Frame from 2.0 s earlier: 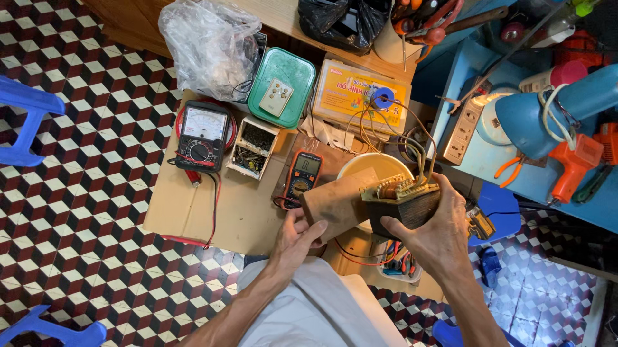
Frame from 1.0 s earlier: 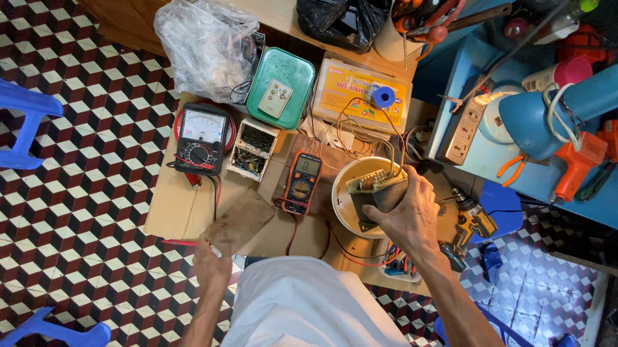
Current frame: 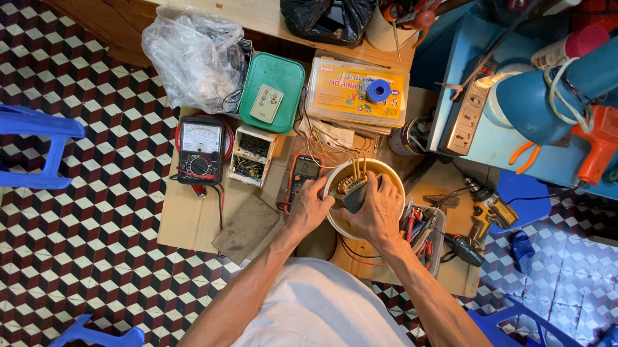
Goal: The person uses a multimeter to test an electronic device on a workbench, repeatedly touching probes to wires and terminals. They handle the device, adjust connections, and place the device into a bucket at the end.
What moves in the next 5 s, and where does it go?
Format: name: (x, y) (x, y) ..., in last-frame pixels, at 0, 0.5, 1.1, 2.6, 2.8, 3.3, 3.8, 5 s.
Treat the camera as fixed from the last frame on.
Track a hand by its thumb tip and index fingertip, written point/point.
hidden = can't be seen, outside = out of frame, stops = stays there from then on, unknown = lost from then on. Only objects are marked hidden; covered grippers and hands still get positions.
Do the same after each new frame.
transformer with yellow wires: (356, 192) (344, 193) (339, 196) (362, 188) (358, 184) (362, 192) (350, 173) (354, 182)
cream plastic bucket: (363, 199) (371, 200) (371, 203) (372, 194) (376, 195) (370, 194) (364, 190) (355, 186)
left hand: (330, 197)/(326, 177) (330, 199)/(330, 178) (331, 201)/(328, 190) (373, 190)/(390, 175) (369, 184)/(376, 179) (389, 194)/(402, 185) (371, 209)/(400, 200) (359, 205)/(365, 207)
right hand: (342, 213)/(371, 170) (340, 212)/(363, 176) (338, 211)/(357, 181) (382, 199)/(386, 203) (385, 208)/(392, 198) (380, 223)/(388, 226) (397, 238)/(403, 238) (421, 237)/(418, 230)

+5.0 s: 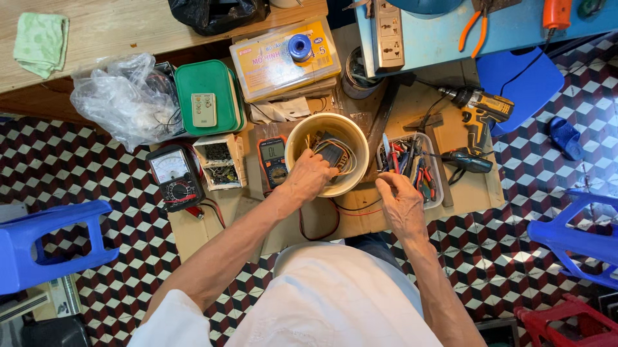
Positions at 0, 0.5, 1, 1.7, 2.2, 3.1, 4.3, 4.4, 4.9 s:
transformer with yellow wires: (333, 155) (336, 162) (335, 165) (323, 172) (323, 172) (323, 172) (325, 196) (327, 197) (311, 181)
brown wooden block: (248, 212) (248, 212) (248, 212) (248, 212) (219, 230) (206, 184) (422, 151) stops
cream plastic bucket: (327, 154) (327, 154) (327, 154) (327, 154) (327, 154) (330, 172) (317, 195) (318, 196) (307, 175)
left hand: (325, 175)/(332, 175) (338, 137)/(340, 136) (344, 139)/(341, 132) (279, 214)/(269, 194) (246, 245)/(209, 218) (249, 192)/(201, 161) (318, 154)/(315, 154) (321, 159)/(311, 165) (315, 147)/(307, 148)
right hand: (380, 181)/(381, 176) (373, 185)/(374, 180) (375, 187)/(375, 180) (302, 183)/(306, 151) (327, 209)/(340, 181) (337, 201)/(332, 202) (359, 226)/(349, 236) (362, 226)/(351, 237) (353, 215)/(345, 226)

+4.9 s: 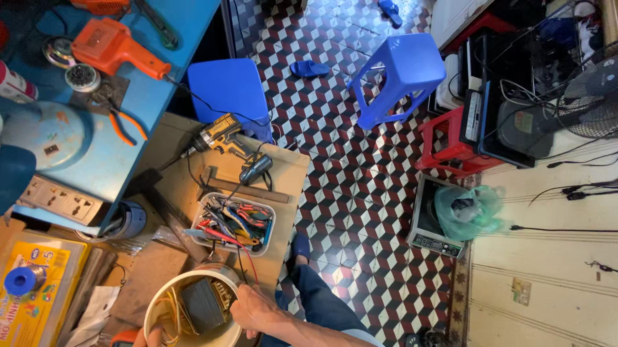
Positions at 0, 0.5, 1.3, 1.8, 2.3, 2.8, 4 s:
transformer with yellow wires: (206, 305) (203, 303) (367, 317) outside (406, 344) outside outside
cream plastic bucket: (193, 311) (195, 306) (364, 320) outside (407, 342) outside outside
left hand: (162, 297)/(161, 304) (169, 278)/(167, 279) (345, 276)/(345, 266) (393, 304)/(390, 297) (401, 293)/(402, 282) (405, 295)/(406, 287) outside
right hand: (236, 304)/(244, 315) (243, 307)/(252, 316) (374, 343)/(367, 346) outside (376, 346)/outside outside (371, 342)/(376, 331)

